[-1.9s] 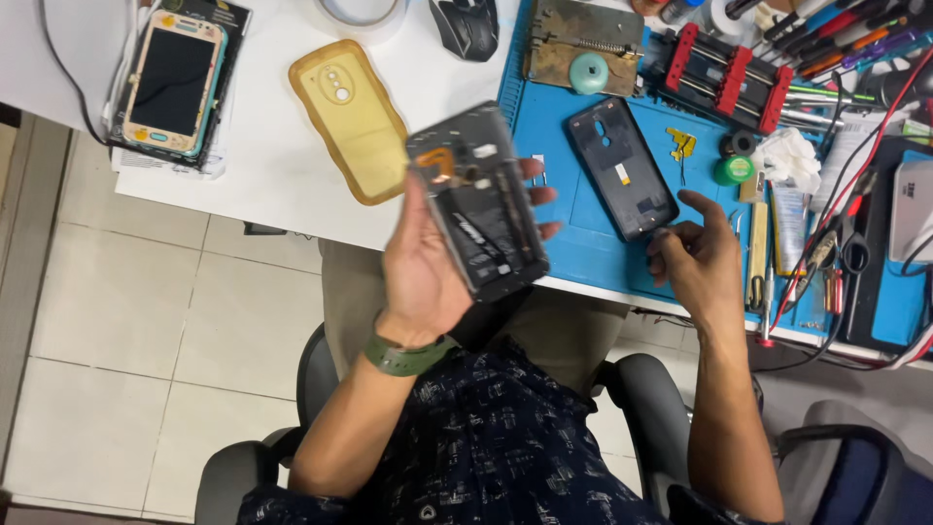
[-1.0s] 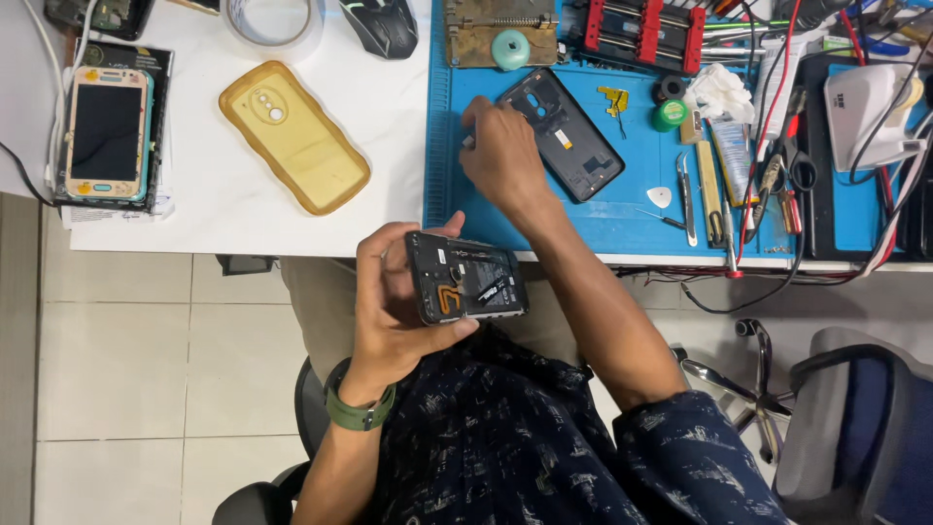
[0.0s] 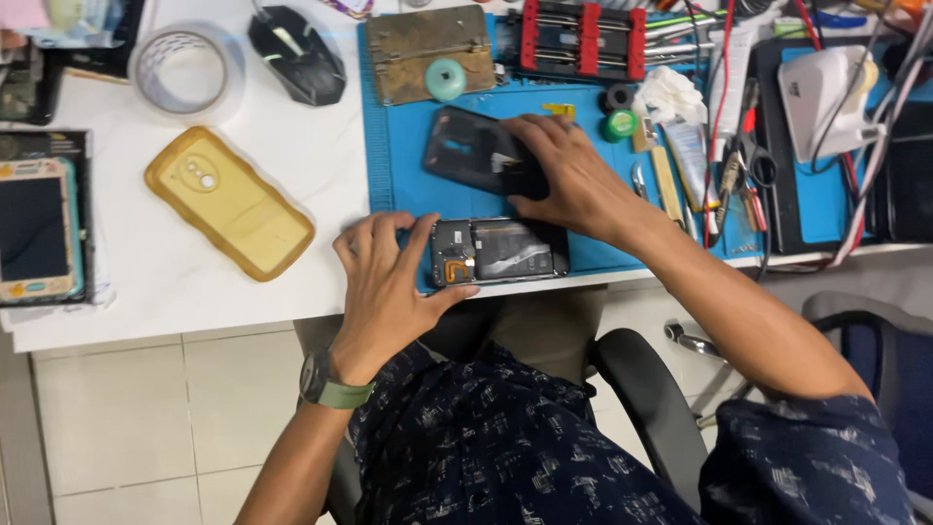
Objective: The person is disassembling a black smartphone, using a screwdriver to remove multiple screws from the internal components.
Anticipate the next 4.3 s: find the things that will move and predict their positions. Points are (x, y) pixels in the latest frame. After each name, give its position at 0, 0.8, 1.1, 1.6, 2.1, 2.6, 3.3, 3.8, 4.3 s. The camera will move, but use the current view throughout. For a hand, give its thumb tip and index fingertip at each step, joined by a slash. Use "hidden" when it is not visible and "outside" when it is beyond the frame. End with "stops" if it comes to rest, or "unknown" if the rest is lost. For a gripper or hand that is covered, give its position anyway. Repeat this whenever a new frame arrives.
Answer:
black phone back cover: (488, 153) (457, 157) stops
silver screwdriver with red cap: (694, 226) (694, 226) (694, 226) (694, 226) (765, 263) (488, 179) (477, 194) (468, 205) (460, 209)
left hand: (471, 290)/(438, 217) (566, 369)/(559, 296) (572, 370)/(564, 296) (720, 282)/(691, 211) (685, 314)/(706, 194) (518, 365)/(498, 297) (521, 367)/(493, 292) (518, 365)/(494, 294) (506, 356)/(494, 299)
right hand: (515, 209)/(502, 125) (723, 209)/(737, 187) (697, 191)/(718, 167) (777, 224)/(773, 228) (770, 271)/(764, 255) (492, 161)/(485, 131) (478, 181)/(457, 148) (451, 198)/(496, 204) (453, 211)/(443, 175)

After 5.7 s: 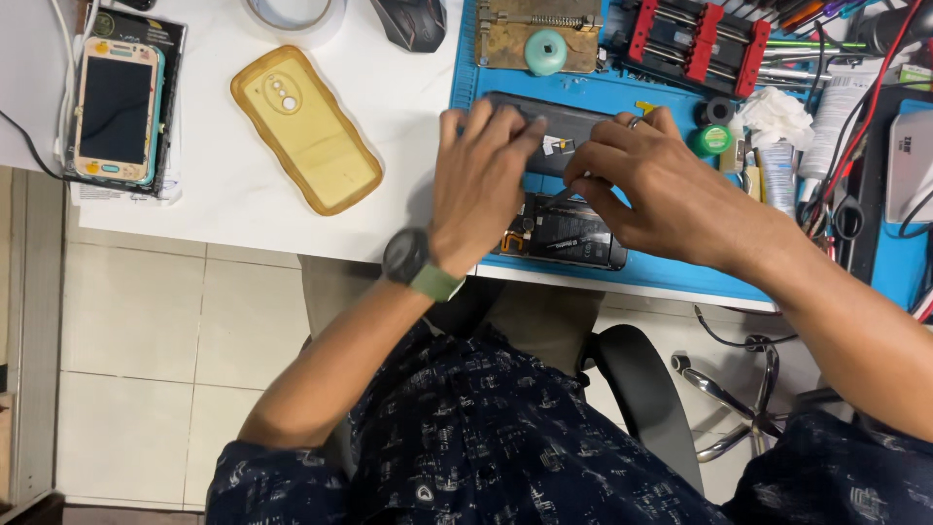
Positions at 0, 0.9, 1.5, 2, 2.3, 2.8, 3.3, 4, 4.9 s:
silver screwdriver with red cap: (571, 190) (527, 222) (524, 213) (529, 202) (558, 166) (535, 173) (517, 176) (510, 177) (510, 184)
left hand: (504, 156)/(541, 118) (543, 348)/(553, 287) (536, 348)/(554, 287) (509, 275)/(512, 257) (551, 179)/(530, 175) (538, 288)/(537, 253) (549, 356)/(544, 281) (549, 351)/(549, 282) (504, 196)/(499, 183)
right hand: (578, 186)/(572, 187) (531, 204)/(523, 207) (497, 197)/(526, 199) (521, 200)/(541, 202) (573, 158)/(567, 155) (542, 163)/(550, 171) (527, 163)/(526, 174) (500, 174)/(495, 146) (519, 178)/(528, 186)

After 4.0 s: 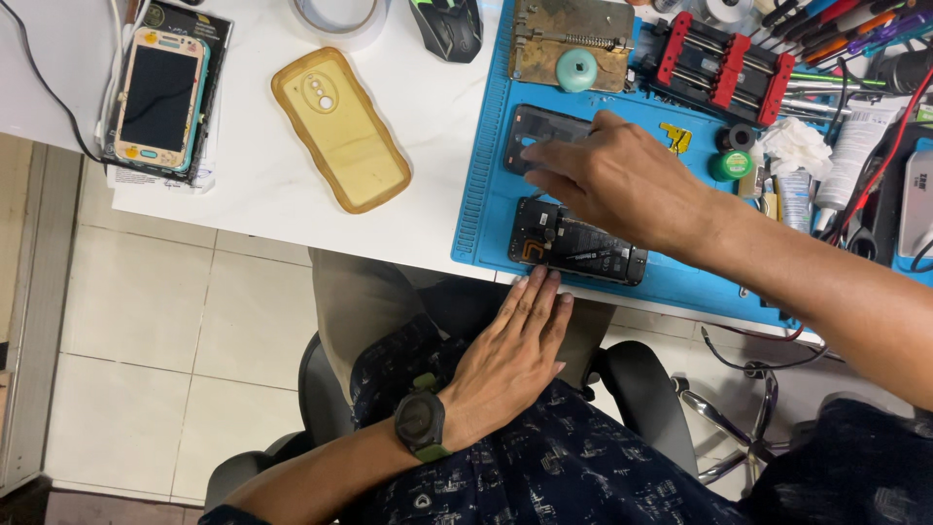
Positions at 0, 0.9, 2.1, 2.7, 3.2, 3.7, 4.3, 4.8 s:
silver screwdriver with red cap: (542, 188) (542, 195) (567, 222) (580, 227) (563, 225) (561, 230) (544, 220) (544, 222)
left hand: (565, 361)/(571, 293) (531, 207)/(527, 193) (526, 183)/(539, 191) (554, 129)/(587, 134) (506, 213)/(548, 194) (481, 213)/(507, 222) (508, 240)/(526, 219) (556, 366)/(557, 290)
right hand: (534, 184)/(529, 157) (551, 190)/(559, 198) (561, 240)/(565, 217) (588, 236)/(569, 216) (557, 228)/(573, 215) (563, 212)/(587, 229) (543, 217)/(531, 210) (565, 211)/(517, 198)

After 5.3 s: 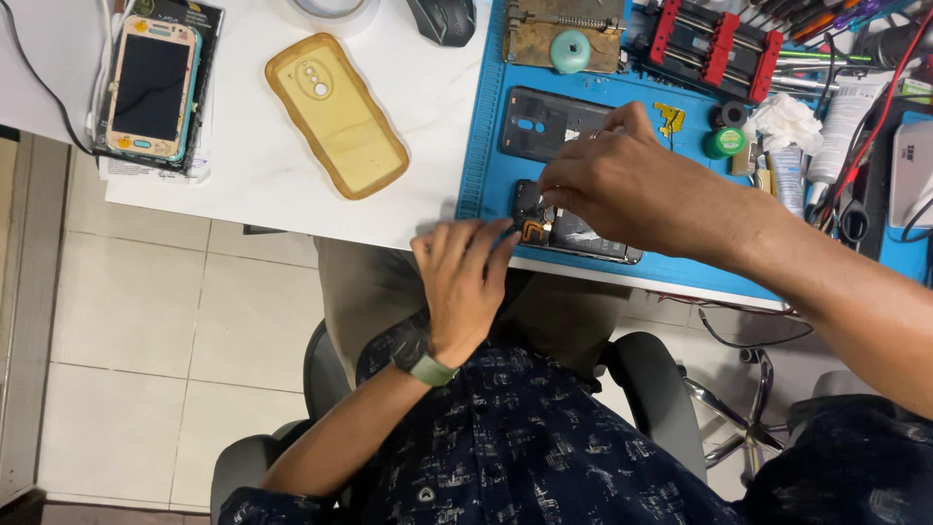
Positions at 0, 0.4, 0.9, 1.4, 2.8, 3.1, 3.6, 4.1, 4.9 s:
silver screwdriver with red cap: (544, 203) (541, 189) (536, 152) (544, 170) (523, 187) (523, 196) (530, 203) (541, 222) (536, 221)
left hand: (515, 236)/(511, 223) (511, 213)/(509, 216) (515, 134)/(567, 126) (509, 161)/(521, 159) (509, 163)/(524, 159) (497, 189)/(514, 185) (511, 213)/(519, 211) (532, 160)/(530, 155) (511, 192)/(517, 185)
right hand: (547, 196)/(563, 206) (549, 165)/(575, 186) (542, 164)/(538, 163) (549, 179)/(515, 156) (524, 196)/(517, 184) (532, 199)/(514, 186) (539, 197)/(543, 197) (534, 208)/(562, 225) (538, 212)/(549, 220)

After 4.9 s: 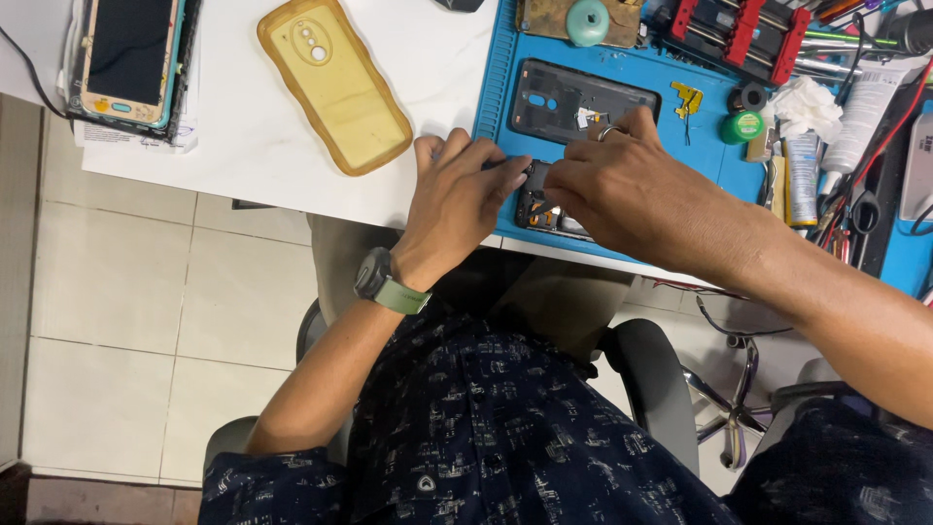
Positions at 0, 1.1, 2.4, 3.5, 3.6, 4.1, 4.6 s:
left hand: (521, 174)/(526, 166) (504, 192)/(521, 187) (523, 217)/(520, 211) stops
right hand: (550, 197)/(560, 205) (561, 196)/(504, 172) (543, 212)/(541, 206) (549, 199)/(566, 209) (558, 206)/(535, 204) (542, 220)/(527, 191) (553, 206)/(573, 216)

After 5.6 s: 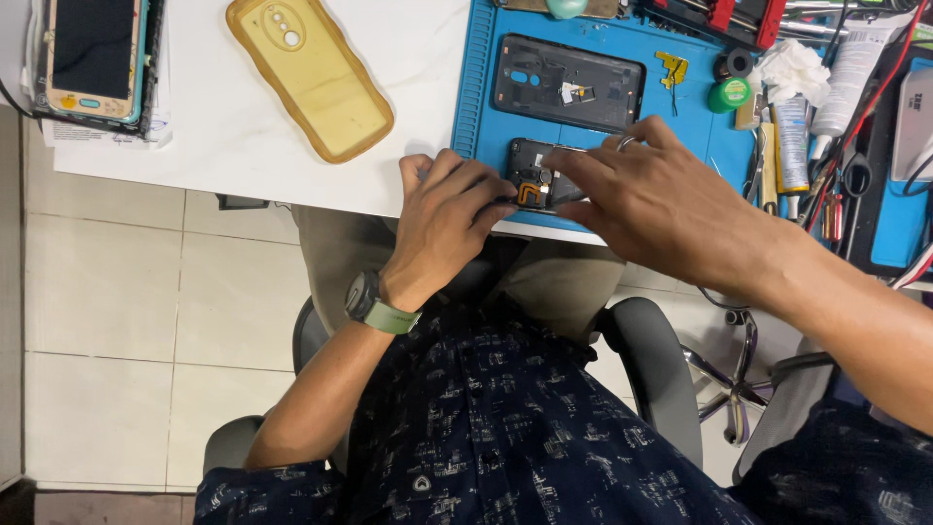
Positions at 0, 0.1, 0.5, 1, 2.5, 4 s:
silver screwdriver with red cap: (576, 198) (565, 192) (563, 192) (578, 196) (633, 172) (632, 163)
left hand: (515, 199)/(509, 194) (515, 197)/(510, 194) (523, 201)/(514, 199) (549, 204)/(539, 205) (540, 204)/(543, 199) (532, 214)/(575, 106)
right hand: (561, 214)/(552, 163) (561, 199)/(544, 178) (552, 191)/(579, 185) (585, 187)/(588, 190) (647, 128)/(640, 119) (660, 126)/(653, 120)

